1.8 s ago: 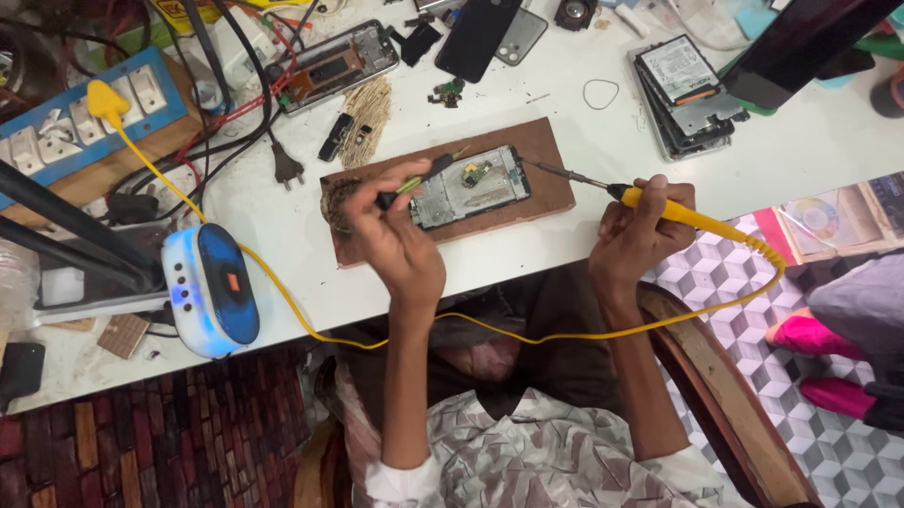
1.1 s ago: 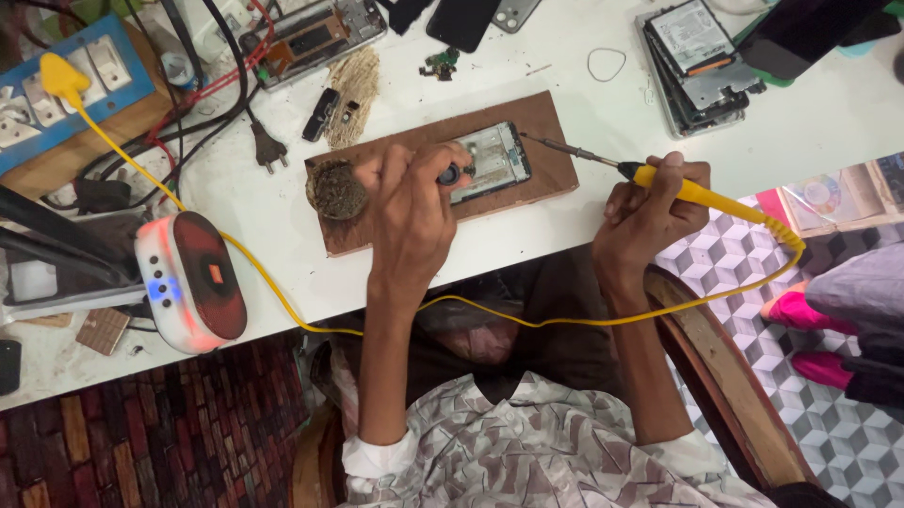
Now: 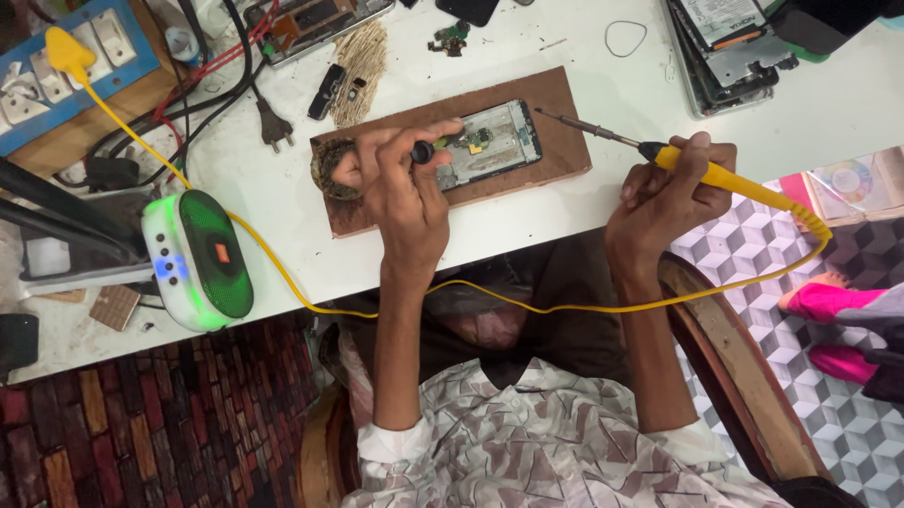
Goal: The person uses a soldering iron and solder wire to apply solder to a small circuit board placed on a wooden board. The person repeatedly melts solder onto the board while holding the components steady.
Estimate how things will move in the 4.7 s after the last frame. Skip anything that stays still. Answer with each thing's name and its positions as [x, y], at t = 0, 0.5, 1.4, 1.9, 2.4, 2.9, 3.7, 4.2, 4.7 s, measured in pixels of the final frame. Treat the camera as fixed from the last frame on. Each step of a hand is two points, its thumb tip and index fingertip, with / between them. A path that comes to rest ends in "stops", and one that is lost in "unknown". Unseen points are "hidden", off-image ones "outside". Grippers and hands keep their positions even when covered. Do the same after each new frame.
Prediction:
green and black screwdriver: [432, 147] [423, 166] [447, 132] [455, 134] [447, 136] [462, 144] [447, 147] [420, 147] [440, 153]
small green circuit board: [476, 140] [476, 145] [473, 141] [476, 144] [479, 152] [483, 157] [473, 154] [468, 148] [469, 155]
left hand: [432, 145]/[434, 126] [411, 160]/[413, 142] [448, 125]/[455, 110] [462, 133]/[462, 121] [448, 132]/[455, 115] [465, 137]/[469, 118] [450, 140]/[452, 125] [416, 146]/[418, 126] [441, 144]/[449, 124]

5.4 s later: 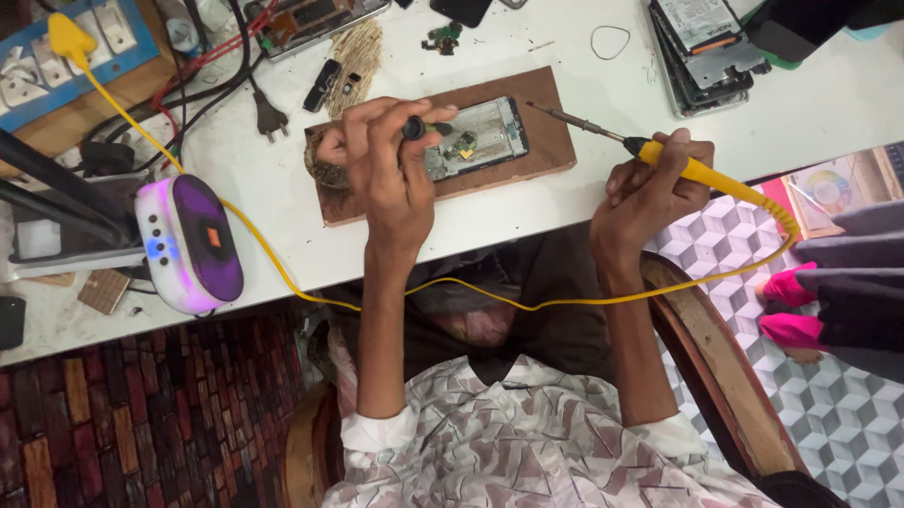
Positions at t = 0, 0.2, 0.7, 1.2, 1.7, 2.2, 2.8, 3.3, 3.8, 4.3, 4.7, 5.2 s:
yellow soldering iron: [664, 158] [664, 157] [662, 159] [670, 154] [662, 145] [649, 148] [649, 153] [644, 165] [636, 167] stops
green and black screwdriver: [422, 128] [432, 132] [425, 164] [422, 136] [427, 116] [426, 120] [424, 126] [420, 118] [418, 120] stops
left hand: [425, 124]/[433, 103] [435, 123]/[443, 103] [423, 152]/[426, 135] [419, 135]/[427, 107] [425, 109]/[435, 86] [423, 115]/[433, 86] [420, 124]/[429, 87] [422, 115]/[428, 79] [417, 123]/[395, 67] stops
right hand: [690, 137]/[661, 153] [690, 136]/[663, 152] [689, 136]/[663, 154] [705, 135]/[665, 153] [687, 120]/[655, 143] [675, 124]/[645, 145] [675, 128]/[647, 148] [663, 139]/[645, 162] [661, 131]/[633, 160] stops

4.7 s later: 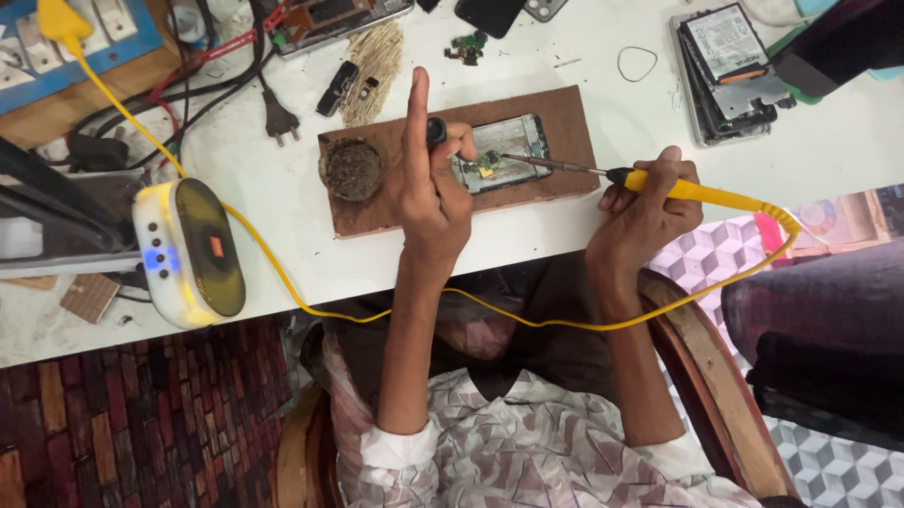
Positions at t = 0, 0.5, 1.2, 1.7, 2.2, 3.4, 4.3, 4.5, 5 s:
yellow soldering iron: [648, 183] [651, 184] [640, 183] [621, 162] [580, 166] [598, 97] [665, 171] [657, 172] [654, 170]
left hand: [434, 135]/[419, 78] [438, 135]/[427, 78] [438, 140]/[427, 79] [443, 136]/[432, 85] [452, 139]/[439, 97] [440, 144]/[436, 81] [434, 140]/[431, 84] stops
right hand: [677, 155]/[646, 181] [678, 154]/[647, 182] [662, 148]/[636, 177] [640, 134]/[624, 163] [593, 119]/[593, 169] [583, 60]/[591, 125] [698, 142]/[660, 166] [687, 143]/[656, 165] [685, 141]/[652, 168]

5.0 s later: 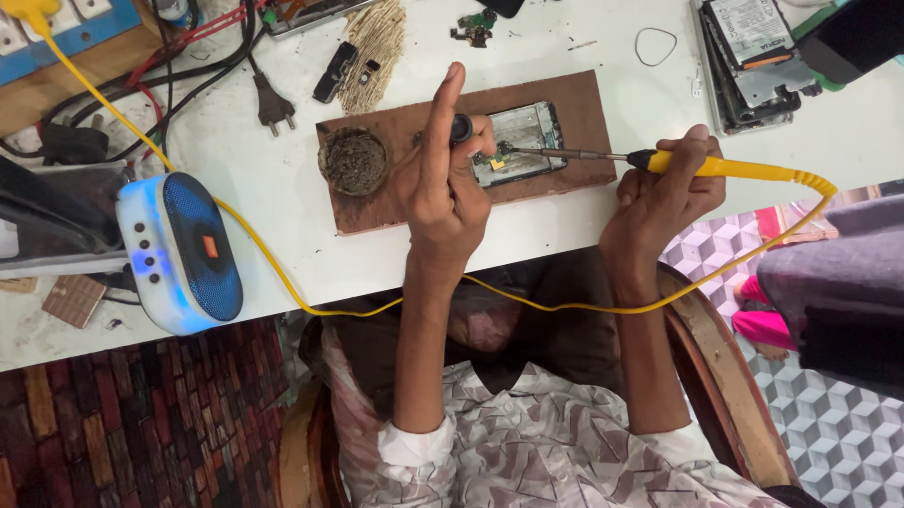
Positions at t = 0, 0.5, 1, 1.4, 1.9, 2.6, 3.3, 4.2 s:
yellow soldering iron: [672, 164] [674, 163] [674, 162] [671, 165] [677, 165] [618, 43] [483, 36] [629, 14]
green and black screwdriver: [462, 131] [464, 132] [463, 133] [460, 134] [466, 140] [457, 162] [470, 171] [475, 168]
left hand: [455, 129]/[451, 70] [453, 134]/[454, 65] [451, 137]/[457, 69] [450, 139]/[455, 75] [450, 154]/[462, 85] [450, 171]/[457, 103] [456, 170]/[472, 115] [457, 167]/[481, 112]
right hand: [707, 135]/[669, 161] [705, 134]/[670, 159] [706, 133]/[669, 159] [706, 135]/[668, 161] [703, 137]/[674, 163] [648, 20]/[616, 33] [494, 31]/[473, 24] [667, 9]/[624, 8]

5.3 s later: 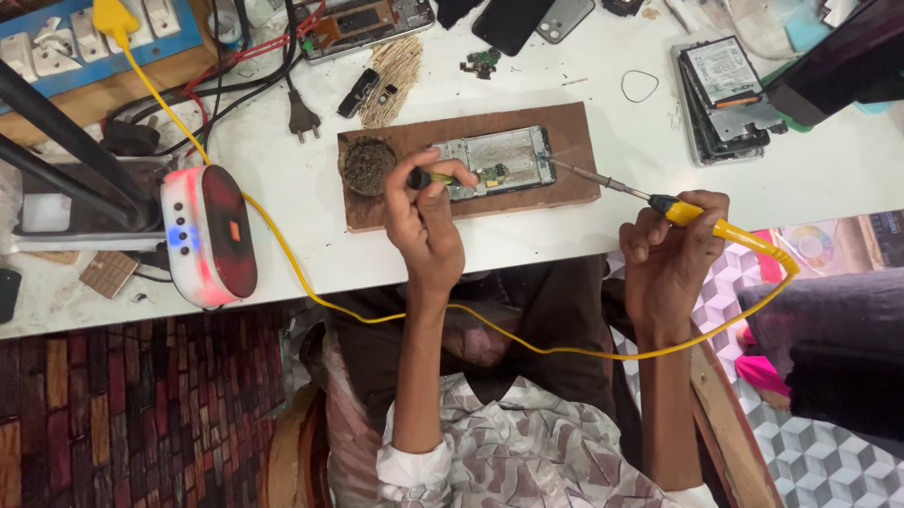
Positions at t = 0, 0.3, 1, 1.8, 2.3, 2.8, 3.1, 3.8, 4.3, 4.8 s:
yellow soldering iron: [686, 216] [690, 212] [674, 212] [687, 193] [680, 194] [659, 203] stops
green and black screwdriver: [431, 178] [429, 172] [436, 171] [453, 158] [465, 158] [471, 164] [474, 167] [470, 161] stops
left hand: [430, 179]/[433, 154] [430, 178]/[433, 150] [433, 167]/[440, 149] [456, 156]/[464, 133] [468, 155]/[476, 132] [466, 164]/[478, 117] [466, 171]/[477, 121] [467, 160]/[471, 115] [460, 165]/[468, 115] [459, 167]/[467, 115]
right hand: [721, 218]/[685, 211] [724, 217]/[684, 209] [701, 221]/[672, 205] [719, 195]/[680, 179] [711, 180]/[669, 186] [684, 177]/[656, 198] stops

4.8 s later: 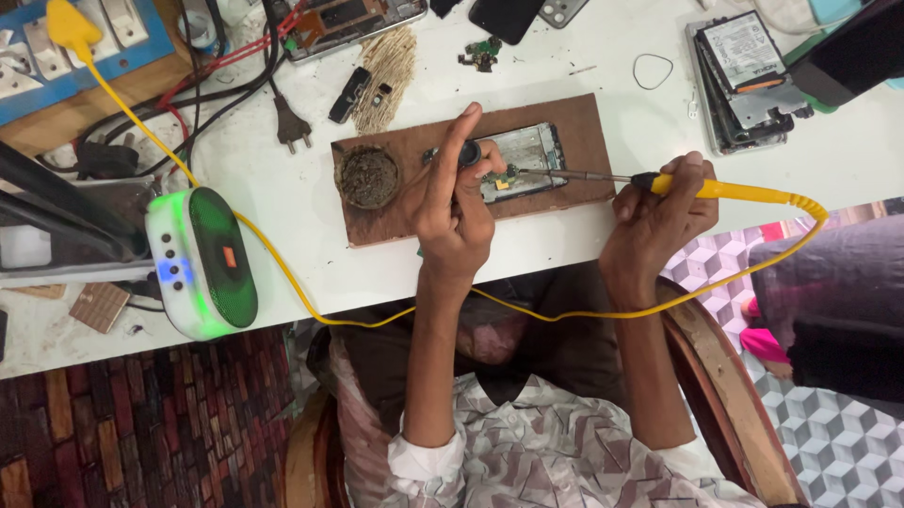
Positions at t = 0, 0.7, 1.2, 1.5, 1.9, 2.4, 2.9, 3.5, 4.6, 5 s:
yellow soldering iron: [675, 186] [669, 186] [658, 168] [628, 131] [580, 119] [585, 130] [643, 154] [730, 205] [672, 189] [661, 187]
right hand: [699, 160]/[668, 184] [689, 158]/[662, 185] [655, 133]/[636, 172] [610, 94]/[608, 136] [533, 100]/[555, 122] [545, 131]/[564, 131] [617, 132]/[640, 144] [711, 198]/[709, 189] [689, 156]/[666, 183] [676, 156]/[654, 185]

